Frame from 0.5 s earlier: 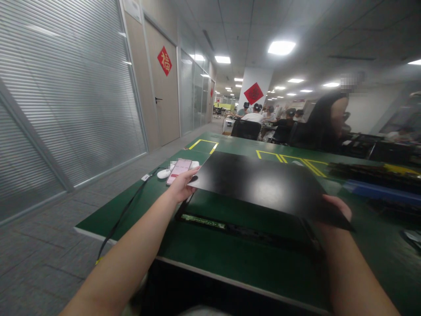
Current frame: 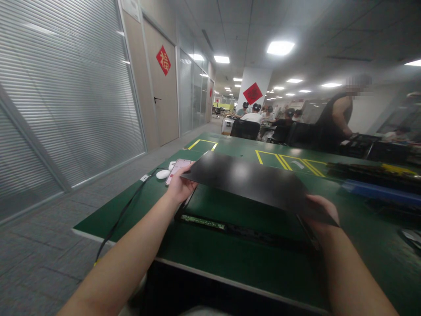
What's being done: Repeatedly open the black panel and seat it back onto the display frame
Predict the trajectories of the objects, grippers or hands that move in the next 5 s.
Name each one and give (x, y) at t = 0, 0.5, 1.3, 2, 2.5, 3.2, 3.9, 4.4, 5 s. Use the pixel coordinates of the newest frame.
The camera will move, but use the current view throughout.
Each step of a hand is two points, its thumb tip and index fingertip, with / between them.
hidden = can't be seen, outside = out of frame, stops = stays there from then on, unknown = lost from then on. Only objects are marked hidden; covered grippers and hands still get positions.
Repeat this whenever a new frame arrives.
flat black panel: (250, 181) (240, 182) (236, 182) (238, 185) (240, 187) (240, 188) stops
left hand: (192, 168)/(195, 163) (189, 169)/(193, 162) (189, 168)/(193, 161) (193, 172)/(198, 164) (194, 173)/(198, 165) (197, 175)/(201, 165) (198, 176)/(202, 165) (197, 177)/(202, 167) (198, 178)/(203, 175)
right hand: (306, 198)/(305, 194) (290, 204)/(286, 205) (298, 203)/(295, 196) (300, 202)/(298, 199) (300, 201)/(299, 200) (301, 202)/(299, 201) (301, 205)/(299, 203) (301, 206)/(298, 204) (299, 206)/(296, 205)

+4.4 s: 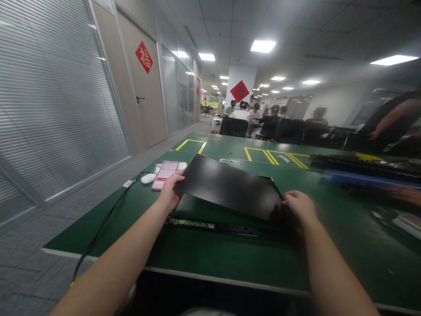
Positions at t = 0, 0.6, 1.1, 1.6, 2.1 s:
left hand: (184, 179)/(189, 168) (186, 180)/(191, 176) stops

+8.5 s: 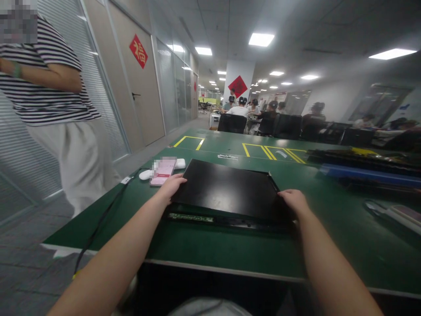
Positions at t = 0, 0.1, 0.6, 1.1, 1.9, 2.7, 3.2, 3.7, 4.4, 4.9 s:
left hand: (190, 179)/(189, 173) (190, 180)/(190, 173) (188, 181)/(189, 173) (189, 183)/(188, 177) (187, 188)/(189, 184) (186, 189)/(187, 188) (186, 189)/(187, 189) (192, 189)/(190, 178) (203, 216)/(210, 202) (203, 216)/(208, 207)

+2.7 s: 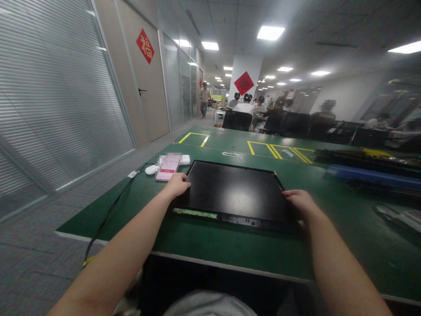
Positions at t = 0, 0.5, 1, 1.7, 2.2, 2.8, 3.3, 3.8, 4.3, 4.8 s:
left hand: (190, 185)/(191, 184) (191, 184)/(191, 185) (196, 185)/(195, 174) (207, 212)/(214, 199) (207, 212)/(212, 203) (207, 211)/(212, 204) (207, 213)/(212, 203) (208, 211)/(211, 207) (209, 209)/(210, 204) (187, 183)/(186, 183)

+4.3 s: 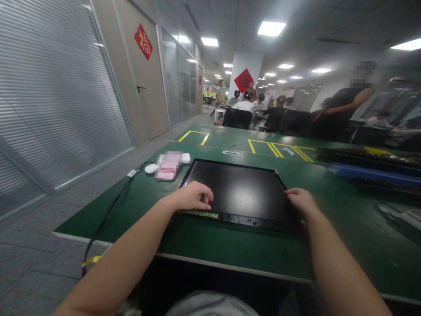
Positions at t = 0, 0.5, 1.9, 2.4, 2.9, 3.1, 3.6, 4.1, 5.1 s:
flat black panel: (234, 188) (234, 188) (236, 183) (234, 184) (232, 184) (231, 184) (233, 182) (235, 178) hidden
left hand: (210, 208)/(211, 203) (187, 182)/(186, 182) (193, 173)/(187, 164) (197, 180)/(196, 170) (197, 174)/(195, 174) (198, 177)/(195, 174) (200, 175)/(196, 171) (198, 169)/(195, 162) (197, 178)/(197, 169)
right hand: (289, 199)/(284, 194) (289, 197)/(284, 194) (291, 198)/(284, 193) (289, 197)/(283, 192) (286, 196)/(280, 190) (285, 196)/(279, 191) (282, 195)/(280, 190) (285, 188)/(284, 187) unknown

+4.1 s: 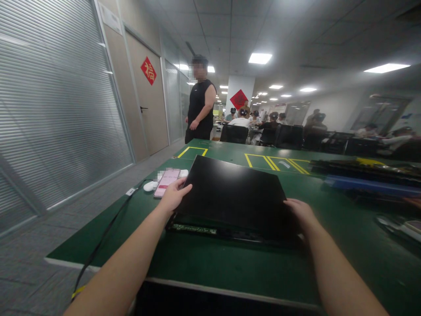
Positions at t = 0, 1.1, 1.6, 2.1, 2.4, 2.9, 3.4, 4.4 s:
flat black panel: (233, 193) hidden hidden (313, 194) (311, 194) (311, 194) (310, 195) hidden
left hand: (196, 186)/(193, 178) (195, 194)/(195, 186) (196, 203)/(197, 193) (196, 204)/(197, 195) stops

